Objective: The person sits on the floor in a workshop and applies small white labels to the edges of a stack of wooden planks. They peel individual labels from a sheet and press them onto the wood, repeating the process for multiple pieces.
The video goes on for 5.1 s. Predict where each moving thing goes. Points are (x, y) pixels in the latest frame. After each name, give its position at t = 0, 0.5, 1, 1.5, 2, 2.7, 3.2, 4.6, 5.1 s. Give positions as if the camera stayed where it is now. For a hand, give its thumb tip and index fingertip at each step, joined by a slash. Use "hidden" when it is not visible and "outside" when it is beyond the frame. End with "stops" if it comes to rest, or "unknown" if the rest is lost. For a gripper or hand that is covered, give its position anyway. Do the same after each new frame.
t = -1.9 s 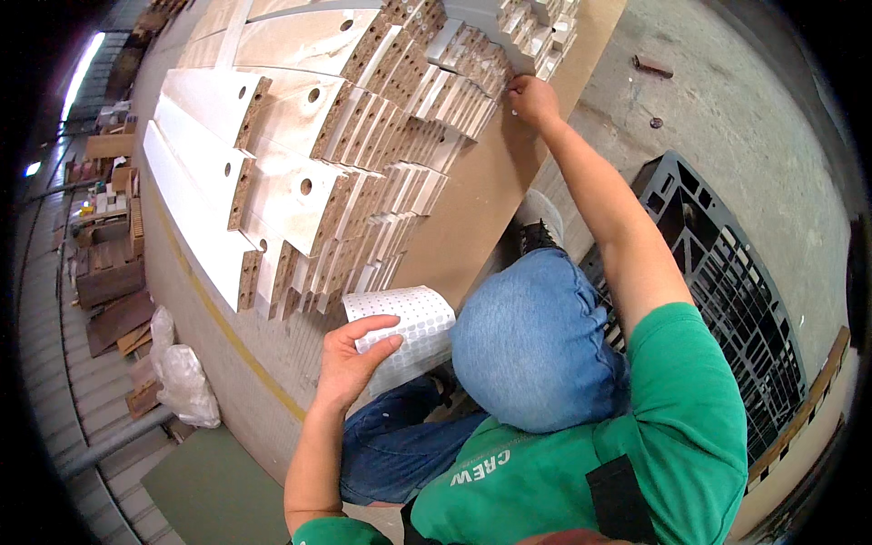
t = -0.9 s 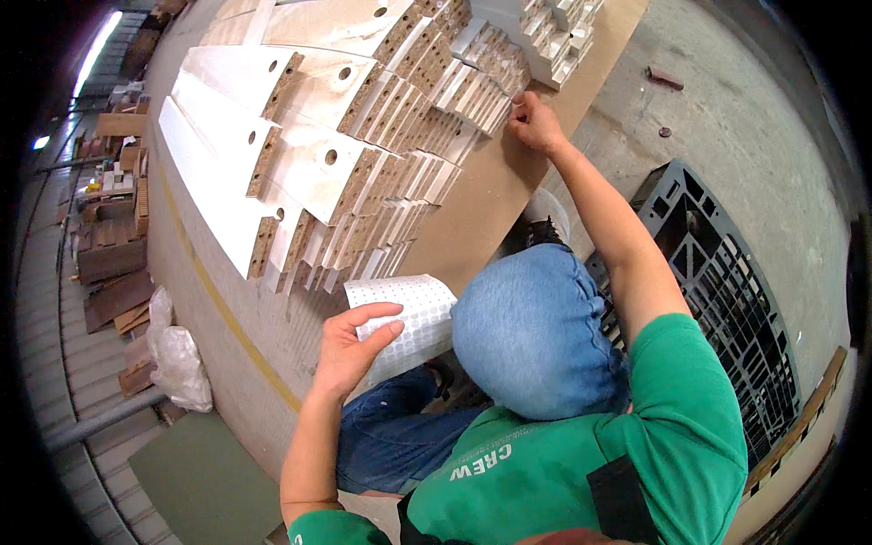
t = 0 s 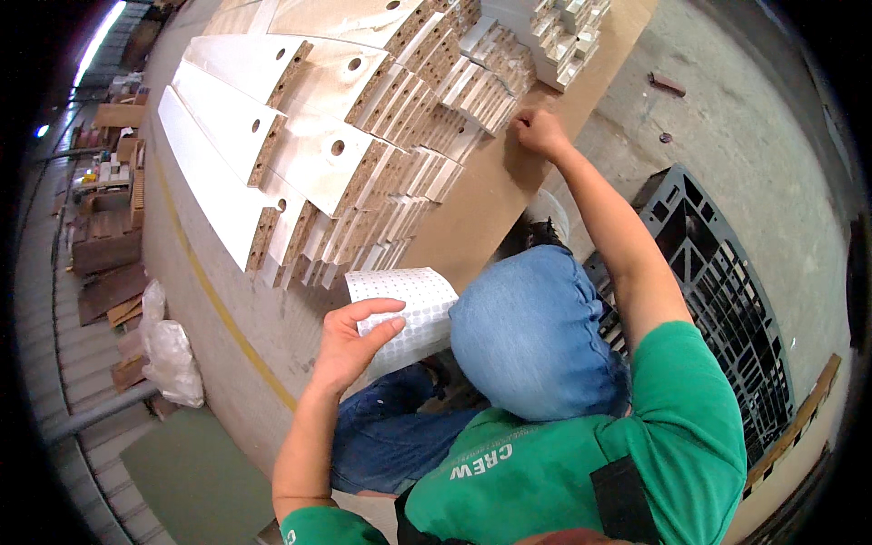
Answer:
white label sheet: (407, 311) (374, 318) (370, 317) (371, 317) (378, 297) (397, 290) (390, 291) (234, 329) (210, 337)
left hand: (401, 325)/(403, 310) (365, 317)/(351, 292) (358, 317)/(345, 297) (354, 313)/(339, 288) (371, 312)/(361, 289) (389, 308)/(383, 289) (386, 314)/(386, 296) (202, 350)/(199, 336) (180, 371)/(175, 358)
right hand: (515, 124)/(515, 116) (485, 155)/(484, 157) (421, 268)/(404, 260) (419, 269)/(416, 260) (515, 121)/(517, 122) (510, 124)/(509, 118) (514, 118)/(525, 114) outside/(441, 17) (513, 22)/(480, 30)

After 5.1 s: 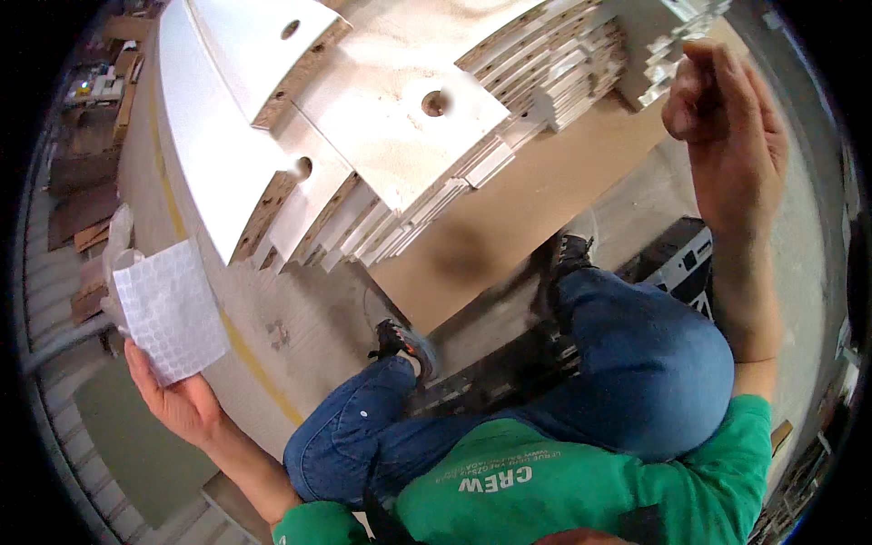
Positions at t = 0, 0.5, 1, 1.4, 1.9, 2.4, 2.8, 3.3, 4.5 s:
white label sheet: (172, 311) (298, 399) (285, 423) (307, 409) (365, 415) (363, 405) (395, 386) (417, 383) (446, 304)
left hand: (135, 357)/(129, 337) (319, 444)/(283, 420) (315, 455)/(277, 409) (344, 445)/(303, 392) (324, 402)/(329, 375) (279, 406)/(288, 373) (337, 372)/(338, 332) (380, 360)/(374, 310) (412, 331)/(409, 290)
right hand: (731, 70)/(682, 45) outside/(437, 471) (393, 459)/(292, 364) (372, 447)/(313, 387) (368, 399)/(366, 364) (407, 343)/(414, 312) (391, 384)/(327, 364) (391, 387)/(379, 377) (576, 118)/(573, 118)

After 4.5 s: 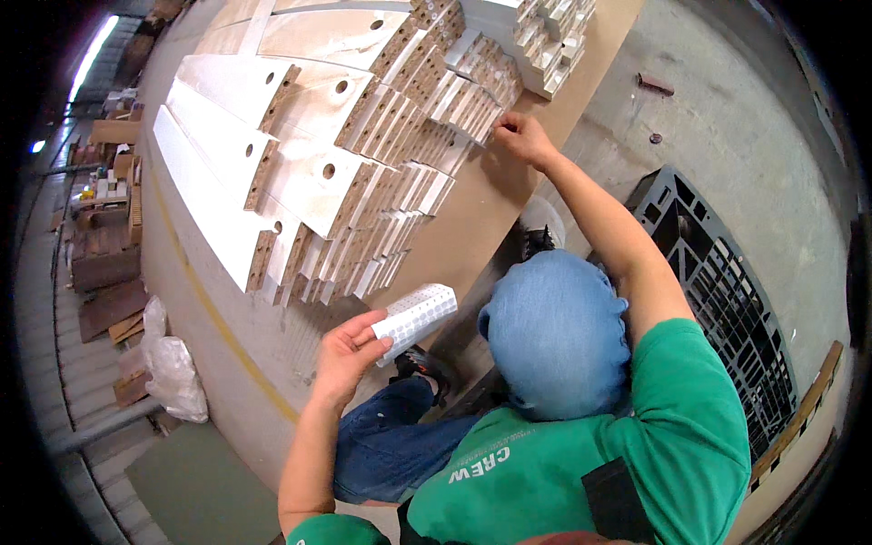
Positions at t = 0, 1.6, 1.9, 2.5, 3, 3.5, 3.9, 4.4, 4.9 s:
white label sheet: (414, 317) (421, 315) (422, 315) (423, 316) (425, 316) (414, 345) (391, 307) (369, 333) (393, 322)
left hand: (389, 343)/(384, 314) (397, 344)/(397, 318) (396, 344)/(398, 317) (398, 345)/(400, 319) (399, 344)/(402, 318) (396, 333)/(387, 308) (388, 317)/(380, 287) (364, 327)/(354, 294) (364, 318)/(364, 287)
right hand: (496, 132)/(495, 133) (491, 121)/(494, 109) (488, 117)/(490, 106) (490, 115)/(495, 102) (485, 116)/(489, 101) (505, 103)/(517, 101) (405, 275)/(393, 266) (368, 317)/(353, 309) (415, 285)/(407, 281)

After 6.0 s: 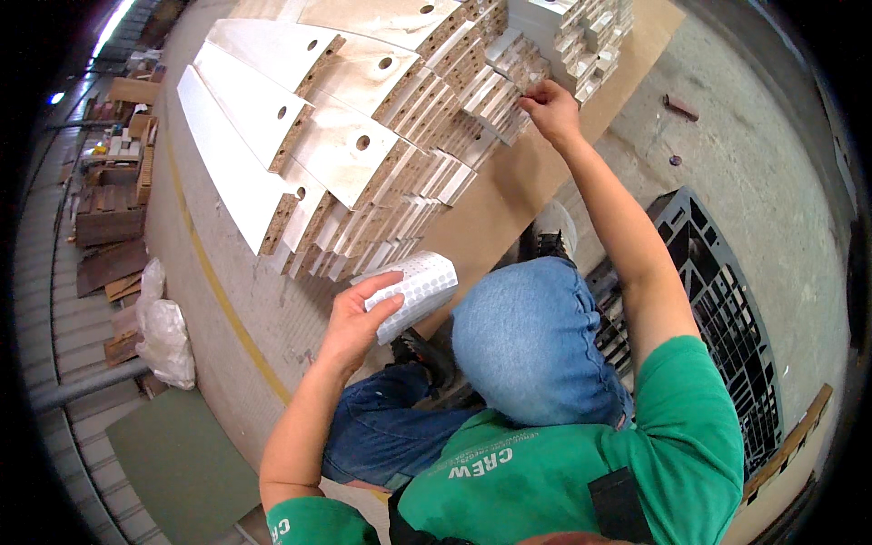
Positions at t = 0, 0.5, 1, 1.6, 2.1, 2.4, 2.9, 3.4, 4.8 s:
white label sheet: (410, 290) (411, 291) (412, 290) (413, 292) (415, 292) (417, 295) (388, 299) (394, 307) (402, 295)
left hand: (401, 301)/(401, 278) (402, 304)/(404, 282) (405, 306)/(407, 285) (406, 308)/(409, 289) (407, 309)/(411, 290) (408, 311)/(412, 292) (381, 296)/(369, 268) (383, 299)/(372, 271) (393, 298)/(386, 275)
right hand: (519, 102)/(526, 97) (506, 104)/(511, 95) (506, 96)/(511, 86) (505, 92)/(513, 81) (492, 97)/(499, 80) (509, 83)/(524, 71) (431, 240)/(422, 231) (425, 259)/(412, 251) (491, 81)/(497, 66)

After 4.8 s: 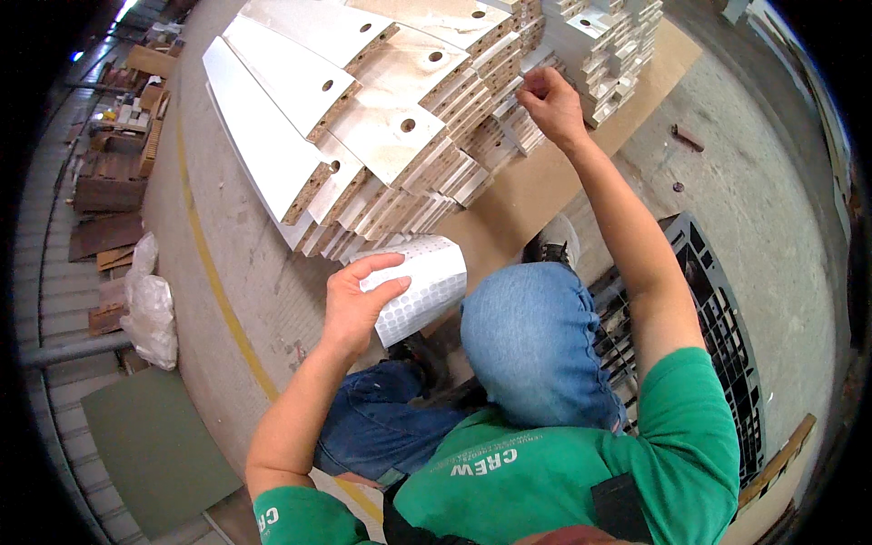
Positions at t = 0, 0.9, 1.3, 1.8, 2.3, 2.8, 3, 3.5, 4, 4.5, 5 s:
white label sheet: (416, 283) (415, 270) (405, 277) (398, 279) (370, 269) (381, 277) (396, 292) (401, 290) (400, 319) (404, 295) (405, 282)
left hand: (407, 285)/(402, 262) (407, 286)/(405, 265) (399, 290)/(398, 268) (390, 283)/(388, 265) (383, 307)/(362, 260) (370, 293)/(365, 268) (369, 284)/(371, 268) (366, 284)/(370, 262) (391, 293)/(385, 254) (375, 304)/(374, 262) (379, 302)/(371, 271)
right hand: (519, 91)/(525, 78) (528, 93)/(534, 98) (517, 102)/(513, 98) (524, 103)/(520, 93) (425, 276)/(393, 228) (406, 269)/(397, 252) (415, 261)/(414, 250) (434, 247)/(424, 208) (396, 298)/(379, 286) (414, 260)/(405, 255) (496, 92)/(495, 93)

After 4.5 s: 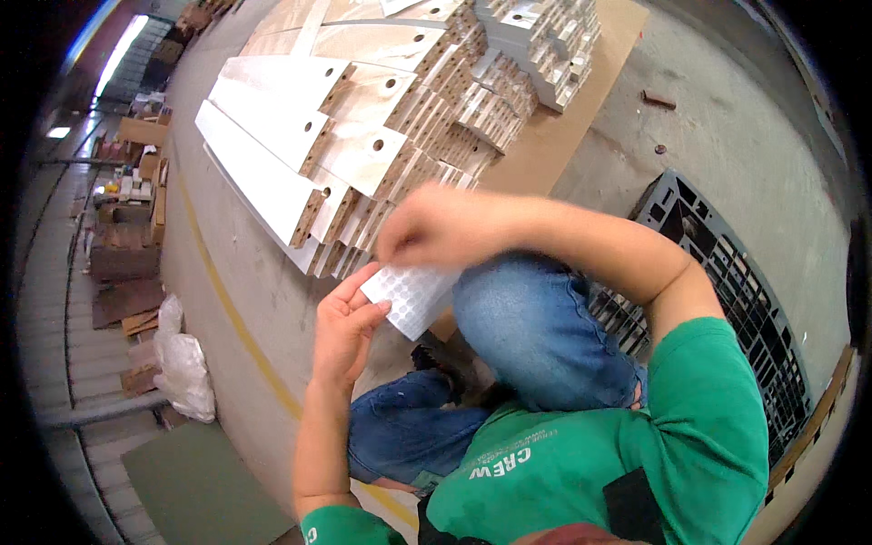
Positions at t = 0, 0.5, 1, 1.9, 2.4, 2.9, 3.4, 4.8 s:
white label sheet: (410, 292) (414, 285) (422, 286) (429, 286) (430, 287) (433, 287) (419, 300) (394, 274)
left hand: (384, 303)/(379, 268) (391, 305)/(381, 279) (402, 303)/(395, 278) (409, 305)/(407, 281) (413, 306)/(412, 282) (414, 307)/(412, 281) (403, 290)/(396, 261) (384, 294)/(377, 260)
right hand: (409, 254)/(402, 252) (465, 100)/(465, 102) (463, 94)/(462, 96) (465, 92)/(469, 81) (469, 91)/(480, 80) (461, 87)/(469, 75) (429, 196)/(429, 187) (478, 92)/(476, 89)

